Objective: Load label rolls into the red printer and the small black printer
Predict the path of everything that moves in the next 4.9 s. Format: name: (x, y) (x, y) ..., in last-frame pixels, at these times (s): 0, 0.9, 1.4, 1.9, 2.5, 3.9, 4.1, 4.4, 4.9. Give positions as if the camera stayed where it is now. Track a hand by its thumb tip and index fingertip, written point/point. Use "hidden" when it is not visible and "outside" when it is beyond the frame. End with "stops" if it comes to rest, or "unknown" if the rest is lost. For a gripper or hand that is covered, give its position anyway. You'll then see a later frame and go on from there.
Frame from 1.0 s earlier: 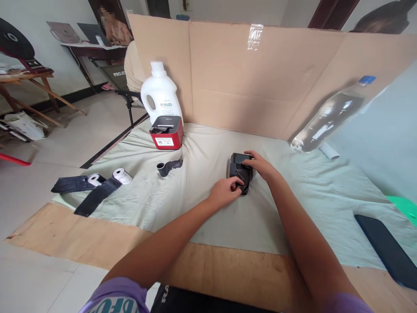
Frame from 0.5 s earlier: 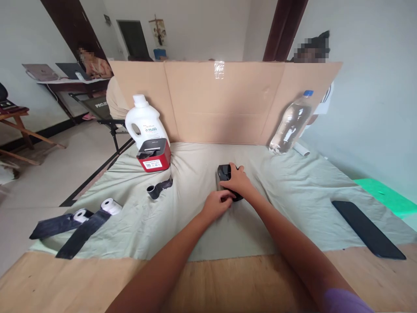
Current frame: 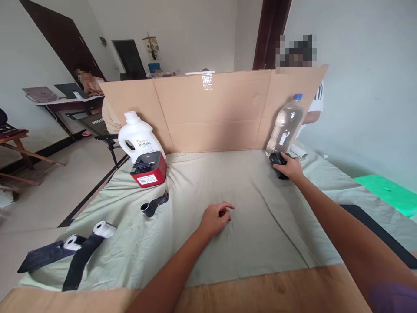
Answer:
red printer with black lid: (149, 170) (146, 170) (149, 168) (181, 152) (232, 187) stops
thin black label roll with hollow core: (151, 207) (151, 207) (151, 207) (151, 207) (151, 207) (137, 204) (138, 205) stops
left hand: (226, 215)/(235, 211) (132, 168)/(128, 165) (133, 170)/(136, 169) (160, 155)/(167, 153) (216, 200)/(217, 185) (134, 199)/(137, 204) (135, 202)/(135, 212) (146, 199)/(143, 198) (214, 191)/(215, 198)
right hand: (273, 165)/(281, 154) (176, 174)/(179, 160) (144, 179)/(157, 156) (176, 167)/(188, 143) (232, 206)/(251, 177) (233, 205)/(248, 178) (233, 205)/(246, 178) (234, 205)/(248, 178) (243, 199)/(244, 185)

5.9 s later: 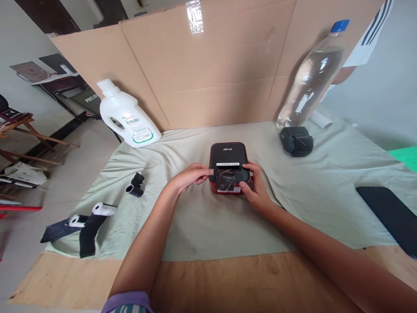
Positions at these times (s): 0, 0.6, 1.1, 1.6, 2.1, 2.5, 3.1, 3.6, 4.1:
left hand: (215, 172)/(202, 179) (215, 172)/(202, 178) (215, 172)/(207, 178) (215, 173)/(212, 178) (209, 171)/(204, 183) stops
right hand: (240, 182)/(243, 167) (240, 182)/(242, 167) (240, 183)/(243, 167) (240, 183)/(242, 166) (241, 182)/(243, 165) (241, 181)/(247, 157) (244, 159)/(238, 161) (230, 164)/(225, 160) (222, 159)/(224, 158)

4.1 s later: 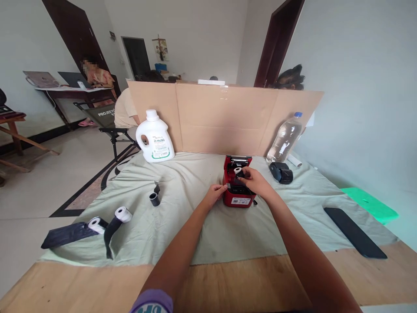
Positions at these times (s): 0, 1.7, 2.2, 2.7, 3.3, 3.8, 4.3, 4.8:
black label roll with white end: (240, 174) hidden hidden (170, 170) (183, 156) (192, 156) (191, 157) (186, 159)

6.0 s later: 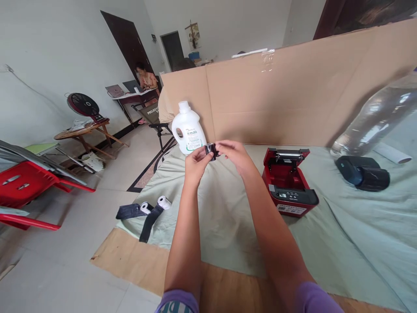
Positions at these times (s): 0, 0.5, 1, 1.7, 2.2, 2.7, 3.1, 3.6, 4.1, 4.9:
thin black label roll with hollow core: (188, 189) (188, 189) (188, 189) (188, 189) (188, 189) (188, 189) (188, 189) (188, 189) (188, 190) (225, 188)
black label roll with white end: (211, 150) (209, 150) (195, 152) (169, 169) (175, 173) (173, 173) (176, 173) (179, 174) stops
left hand: (215, 153)/(210, 146) (210, 151)/(204, 147) (209, 151)/(202, 149) (180, 164)/(172, 170) (181, 165)/(179, 172) (177, 165)/(178, 174) (181, 171)/(178, 172) (186, 173)/(180, 173) (186, 174)/(182, 173) (185, 177)/(182, 175)
right hand: (217, 145)/(216, 144) (217, 147)/(218, 148) (205, 149)/(201, 154) (210, 143)/(205, 148) (212, 143)/(207, 147) (210, 144)/(205, 149) (210, 144)/(206, 149) (205, 149)/(203, 152) (191, 191)/(190, 185) (226, 198)/(223, 193)

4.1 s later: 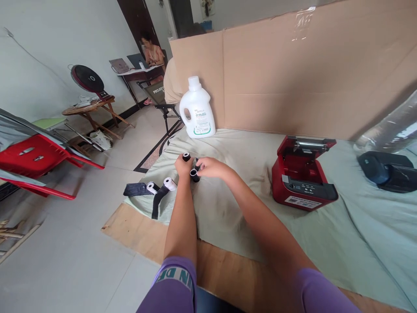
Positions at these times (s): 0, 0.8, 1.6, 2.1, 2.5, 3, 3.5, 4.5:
thin black label roll with hollow core: (195, 174) (232, 171) (355, 153) (349, 157) (333, 153) (312, 160) (304, 163) (299, 169)
left hand: (193, 158)/(189, 157) (191, 161)/(189, 158) (195, 162)/(187, 159) (196, 160)/(185, 156) (214, 158)/(213, 153) (253, 188)/(247, 174) unknown
right hand: (198, 175)/(197, 169) (236, 185)/(233, 180) (360, 175)/(355, 164) (351, 175)/(345, 168) (332, 169)/(327, 156) (316, 173)/(320, 167) (311, 171)/(311, 168) (307, 176)/(301, 172)

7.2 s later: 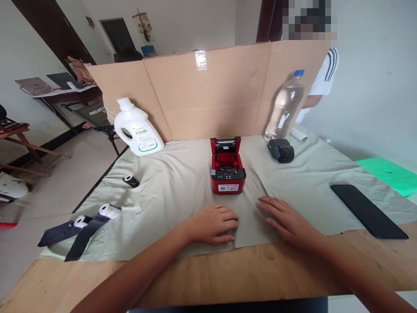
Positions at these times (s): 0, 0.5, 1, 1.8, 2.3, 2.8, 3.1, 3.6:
right hand: (267, 220)/(257, 207) (271, 205)/(265, 188) (243, 145)/(240, 141) (241, 143)/(238, 148) (241, 162)/(239, 150) (242, 163)/(238, 156) stops

